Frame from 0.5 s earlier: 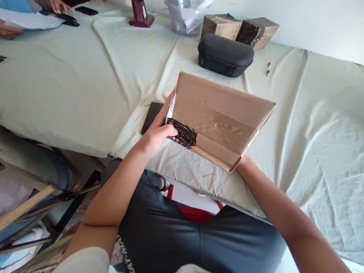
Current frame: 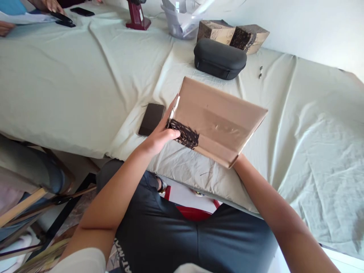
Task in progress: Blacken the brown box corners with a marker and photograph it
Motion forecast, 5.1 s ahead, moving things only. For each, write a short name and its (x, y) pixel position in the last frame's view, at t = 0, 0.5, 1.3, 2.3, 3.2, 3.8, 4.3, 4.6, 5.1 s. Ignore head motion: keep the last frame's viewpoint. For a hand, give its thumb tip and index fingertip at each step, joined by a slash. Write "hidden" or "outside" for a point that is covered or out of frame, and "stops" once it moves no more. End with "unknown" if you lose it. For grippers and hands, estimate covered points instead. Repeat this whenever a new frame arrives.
brown cardboard box with blackened corner: (216, 121) (200, 108) (208, 114) (205, 115) (204, 121) (205, 122) (205, 117) (199, 115) (196, 113)
black marker pen: hidden (231, 121) hidden (296, 100) (255, 105) (226, 109) (259, 93) (277, 109) (252, 120)
left hand: (177, 132)/(184, 101) (185, 122)/(178, 94) (189, 125)/(180, 94) (189, 119)/(179, 97) (191, 121)/(179, 99) (195, 125)/(177, 99) (191, 119)/(176, 101) (182, 113)/(174, 103) (180, 111)/(178, 103)

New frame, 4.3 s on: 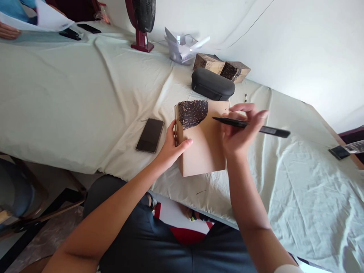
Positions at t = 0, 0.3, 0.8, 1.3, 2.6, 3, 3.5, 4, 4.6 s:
brown cardboard box with blackened corner: (203, 137) (198, 134) (195, 133) (196, 134) (202, 134) (202, 133) (213, 131) (216, 129) (212, 130)
black marker pen: (251, 127) (262, 134) (241, 140) (233, 143) (224, 140) (224, 141) (240, 154) stops
black smartphone: (150, 135) (150, 135) (150, 135) (150, 135) (150, 135) (150, 135) (150, 135) (141, 127) (186, 146)
left hand: (191, 139)/(177, 120) (183, 133)/(174, 121) (183, 132)/(179, 122) (182, 135)/(180, 120) (184, 135)/(178, 122) (184, 135)/(179, 121) (181, 138)/(176, 120) (152, 127)/(133, 111) (198, 158)/(169, 114)
right hand: (264, 105)/(233, 118) (249, 135)/(250, 127) (237, 142)/(240, 137) (231, 145)/(227, 141) (223, 142)/(220, 139) (224, 143)/(221, 138) (211, 163)/(210, 139) (211, 160)/(217, 134) (205, 162)/(214, 135)

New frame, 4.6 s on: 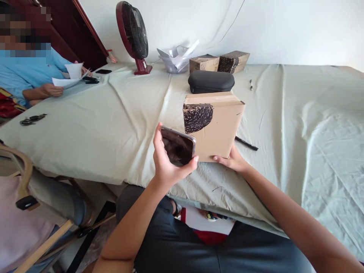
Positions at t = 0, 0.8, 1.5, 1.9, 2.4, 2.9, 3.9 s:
brown cardboard box with blackened corner: (213, 127) (213, 126) (217, 126) (214, 135) (214, 134) (214, 135) (218, 134)
black smartphone: (177, 146) (165, 141) (158, 138) stops
left hand: (198, 156)/(161, 123) (172, 140)/(160, 127) (194, 154)/(195, 130) (185, 145)/(194, 133) (188, 144)/(195, 135) (187, 143)/(195, 136) (193, 147)/(194, 130)
right hand: (213, 159)/(218, 132) (214, 157)/(219, 131) (241, 143)/(222, 131) (237, 151)/(221, 135) (237, 149)/(221, 135) (237, 148)/(221, 136) (244, 135)/(217, 140)

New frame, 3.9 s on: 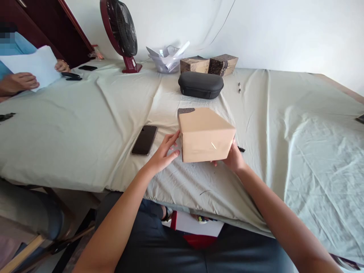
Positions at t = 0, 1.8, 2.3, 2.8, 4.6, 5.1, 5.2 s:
brown cardboard box with blackened corner: (206, 136) (198, 132) (207, 131) (204, 131) (215, 142) (217, 128) (205, 137)
right hand: (231, 137)/(206, 142) (222, 137)/(206, 140) (234, 134)/(208, 137) (226, 154)/(216, 129) unknown

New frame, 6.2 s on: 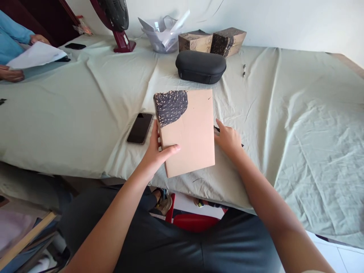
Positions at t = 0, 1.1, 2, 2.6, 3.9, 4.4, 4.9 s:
brown cardboard box with blackened corner: (186, 131) (192, 128) (192, 128) (187, 118) (187, 121) (190, 121) (192, 121)
black marker pen: (226, 135) (274, 69) (265, 59) (247, 119) (224, 132) hidden hidden
left hand: (179, 146)/(159, 119) (192, 157)/(171, 112) (189, 156)/(172, 112) (180, 149)/(154, 109) (181, 151)/(169, 123) unknown
right hand: (209, 132)/(216, 120) (200, 84)/(208, 113) (225, 38)/(219, 107) (235, 124)/(235, 117) (221, 134)/(215, 129) (208, 129)/(204, 125) (209, 131)/(206, 122)

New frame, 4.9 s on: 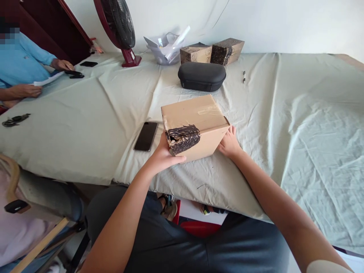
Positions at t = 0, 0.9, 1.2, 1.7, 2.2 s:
black smartphone: (146, 136) (144, 132) (143, 130) (146, 132) (157, 139)
right hand: (211, 137)/(209, 128) (204, 157)/(204, 127) (204, 156)/(205, 126) stops

